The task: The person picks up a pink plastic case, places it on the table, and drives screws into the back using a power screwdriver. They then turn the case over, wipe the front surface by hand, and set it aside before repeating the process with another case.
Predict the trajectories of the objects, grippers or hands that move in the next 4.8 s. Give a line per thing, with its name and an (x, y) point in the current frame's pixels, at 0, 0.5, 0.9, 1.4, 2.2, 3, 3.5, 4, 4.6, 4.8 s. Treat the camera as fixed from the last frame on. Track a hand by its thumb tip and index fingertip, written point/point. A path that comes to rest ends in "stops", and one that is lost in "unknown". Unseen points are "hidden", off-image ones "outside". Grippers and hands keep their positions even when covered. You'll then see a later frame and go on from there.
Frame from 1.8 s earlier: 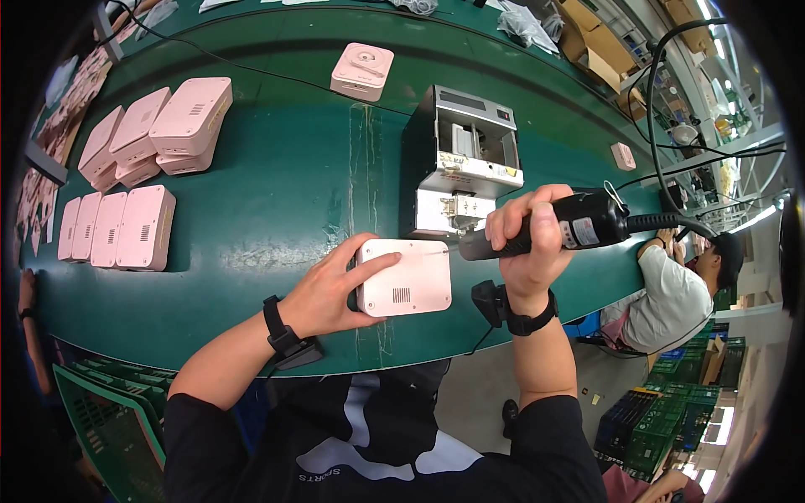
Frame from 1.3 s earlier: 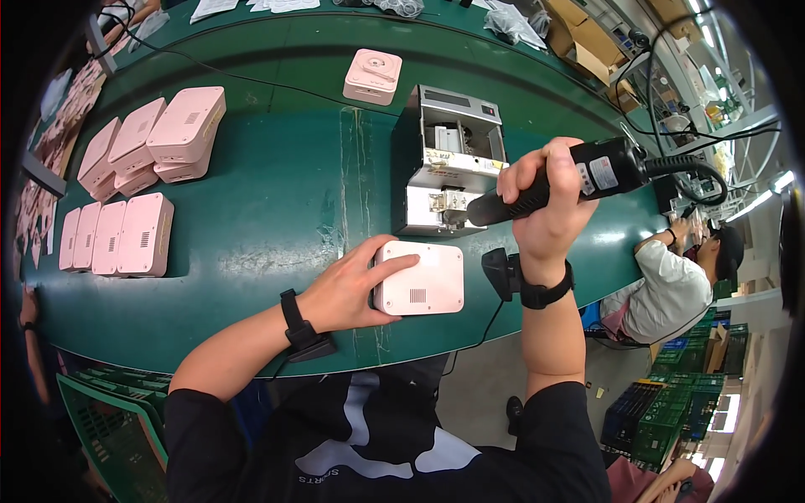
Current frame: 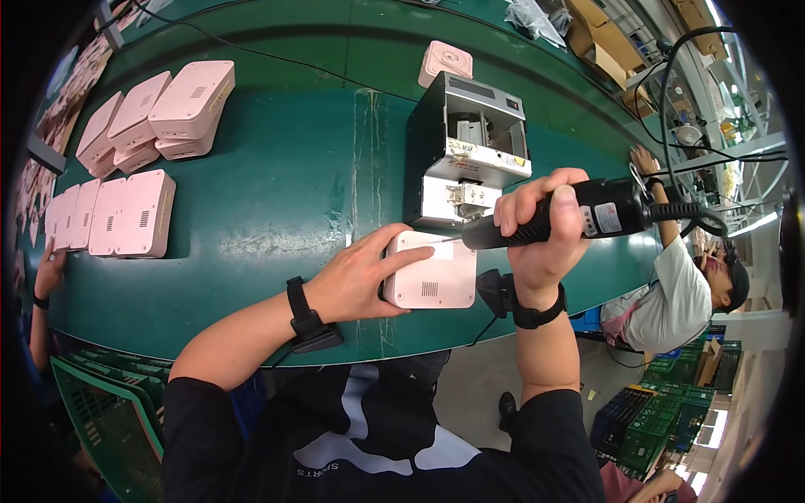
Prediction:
black power screwdriver: (566, 215) (566, 220) (591, 200) (553, 231) (593, 195) (580, 300) (605, 258) (586, 292) (551, 321) (566, 301)
left hand: (400, 305)/(431, 252) (399, 309)/(432, 254) (414, 310)/(449, 257) (416, 309)/(448, 257) (395, 308)/(424, 254) stops
right hand: (569, 188)/(552, 180) (567, 194)/(551, 185) (597, 169)/(579, 160) (547, 216)/(534, 192) (592, 162)/(578, 149) (582, 290)/(568, 271) (614, 233)/(599, 216) (613, 278)/(584, 251) (550, 324)/(538, 284) (578, 297)/(564, 260)

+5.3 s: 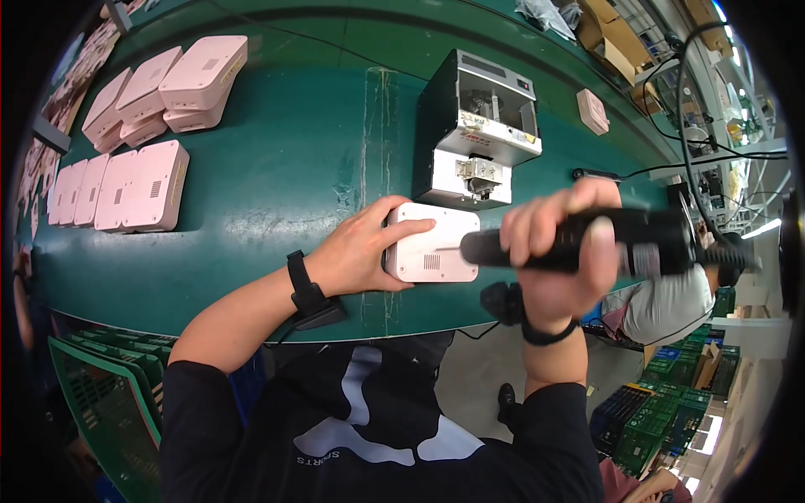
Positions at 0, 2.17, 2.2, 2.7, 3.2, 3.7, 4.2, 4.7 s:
black power screwdriver: (585, 244) (573, 262) (572, 261) (570, 240) (605, 174) (595, 212) (577, 214) (592, 181)
pink plastic case: (433, 243) (363, 41) stops
pink plastic case: (159, 186) (147, 184) (148, 185) (346, 237) (431, 254) stops
left hand: (405, 278)/(433, 224) (197, 189)/(170, 147) (186, 196)/(159, 156) (335, 280)/(370, 233) (395, 296)/(422, 231) (392, 290)/(417, 231) (392, 289)/(422, 231) (396, 292)/(427, 231)
right hand: (602, 218)/(578, 193) (595, 246)/(587, 235) (594, 246)/(586, 234) (574, 219)/(569, 209) (613, 135)/(594, 130) (598, 179)/(581, 172) (573, 188)/(560, 184) (605, 144)/(582, 136)

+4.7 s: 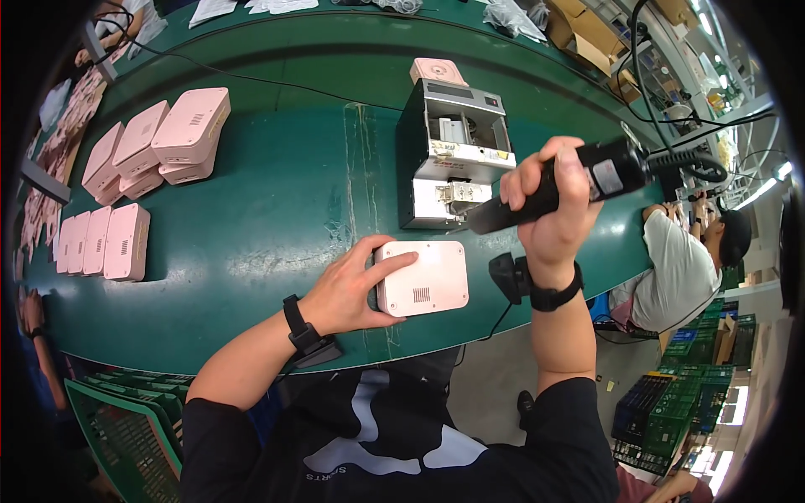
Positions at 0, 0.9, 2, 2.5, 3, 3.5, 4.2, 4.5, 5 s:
black power screwdriver: (562, 189) (560, 203) (526, 218) (569, 190) (577, 264) (564, 251) (562, 285) (544, 293) (574, 219)
pink plastic case: (421, 277) (428, 280) (441, 274) (424, 266) (430, 269) (423, 266) (410, 266) stops
left hand: (394, 316)/(416, 256) (404, 319)/(423, 261) (421, 313)/(451, 261) (402, 309)/(420, 252) stops
right hand: (571, 150)/(548, 146) (559, 174)/(544, 169) (514, 204)/(502, 190) (574, 151)/(553, 148) (582, 247)/(563, 233) (574, 235)/(556, 221) (588, 281)/(556, 249) (552, 292)/(532, 263) (589, 192)/(560, 178)

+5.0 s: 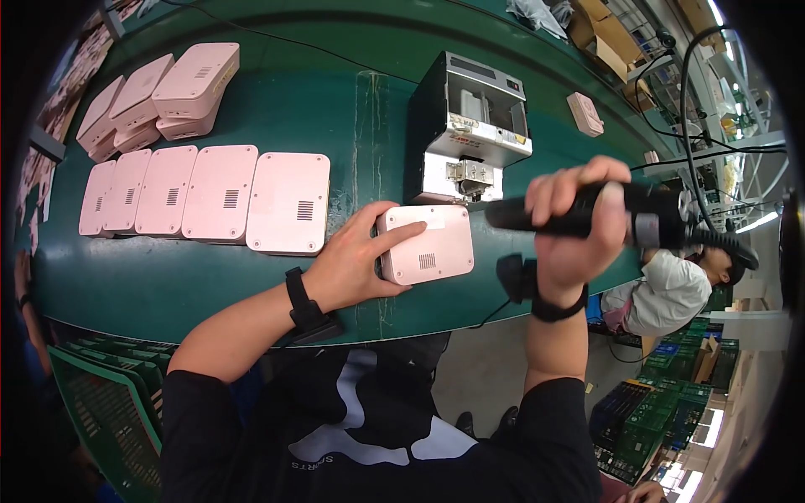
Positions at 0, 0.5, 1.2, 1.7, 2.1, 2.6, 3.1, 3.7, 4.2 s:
black power screwdriver: (594, 214) (548, 294) (510, 306) (598, 273) (582, 277) (579, 293) (577, 265) (591, 177) (575, 208)
pink plastic case: (426, 244) (417, 244) (411, 247) (287, 116) (290, 51) (377, 10) stops
pink plastic case: (289, 202) (289, 202) (289, 202) (289, 202) (289, 202) (308, 204) (420, 249) (433, 251) (431, 248)
left hand: (399, 284)/(425, 227) (403, 285)/(425, 228) (402, 284)/(424, 227) (243, 145)/(295, 144) (287, 78)/(298, 88) (331, 257)/(320, 191) (363, 286)/(394, 225) (384, 289)/(417, 232) (382, 288)/(417, 232)
right hand: (612, 189)/(583, 171) (595, 309)/(551, 254) (464, 334)/(477, 266) (635, 262)/(611, 246) (608, 259)/(592, 249) (599, 287)/(590, 268) (587, 260)/(580, 243) (583, 143)/(575, 140) (567, 183)/(559, 180)

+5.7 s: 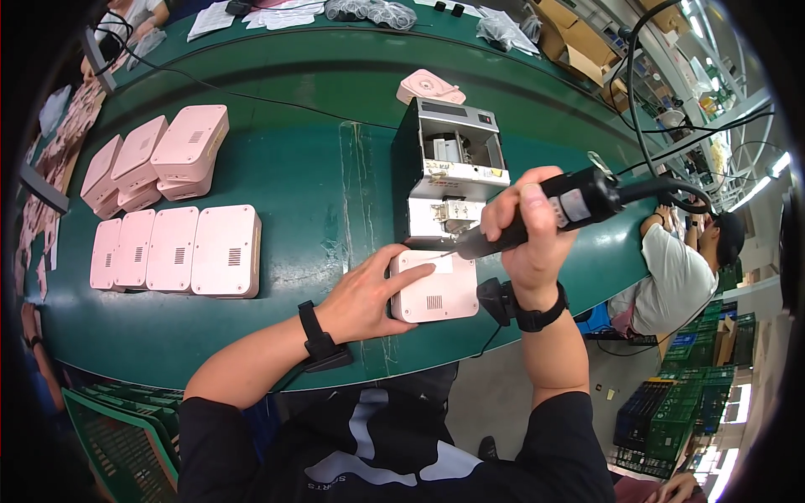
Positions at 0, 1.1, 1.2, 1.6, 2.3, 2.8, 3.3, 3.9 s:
black power screwdriver: (543, 214) (572, 190) (556, 182) (564, 189) (500, 217) (557, 210) (567, 193) (579, 287)
pink plastic case: (434, 285) (424, 279) (425, 280) (423, 283) (415, 283) (407, 287) (417, 289) (426, 287)
left hand: (409, 322)/(433, 268) (408, 323)/(433, 267) (409, 323)/(435, 267) (409, 323)/(436, 268) (409, 322)/(435, 269) (398, 326)/(423, 271) (390, 326)/(412, 270) (390, 322)/(410, 265)
right hand: (540, 185)/(530, 184) (583, 153)/(563, 147) (561, 149)/(542, 145) (569, 154)/(551, 152) (482, 202)/(475, 190) (560, 174)/(546, 166) (568, 155)/(548, 158) (590, 271)/(570, 256)

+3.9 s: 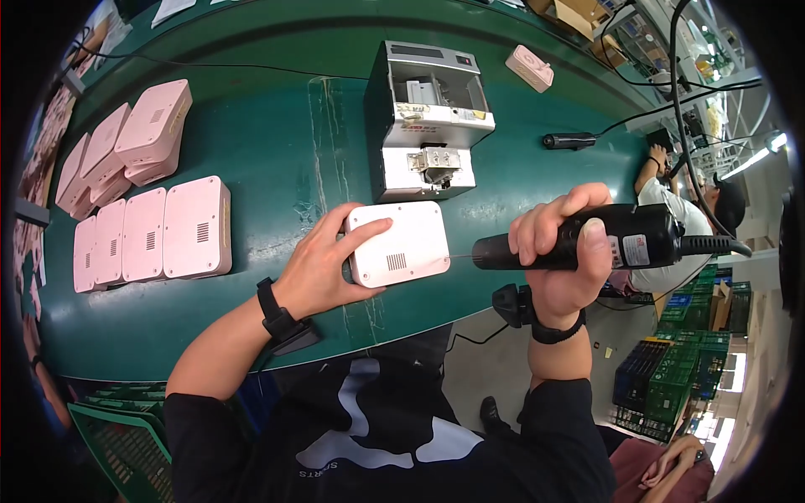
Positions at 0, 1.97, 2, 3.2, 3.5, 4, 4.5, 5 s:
black power screwdriver: (581, 241) (541, 252) (531, 254) (482, 284) (454, 282) (489, 280) (558, 239) (547, 254)
pink plastic case: (398, 244) (389, 236) (389, 235) (385, 239) (392, 239) (386, 246) (299, 201) (266, 81)
left hand: (374, 286)/(390, 223) (373, 282)/(386, 218) (373, 282)/(386, 217) (375, 280)/(387, 219) (382, 279)/(393, 217) (382, 291)/(389, 223) (287, 243)/(327, 250) (306, 168)/(302, 145)
right hand: (594, 223)/(570, 206) (558, 250)/(525, 212) (547, 256)/(518, 216) (500, 317)/(476, 230) (417, 314)/(438, 238) (515, 294)/(477, 228) (572, 217)/(557, 205) (548, 238)/(547, 225)

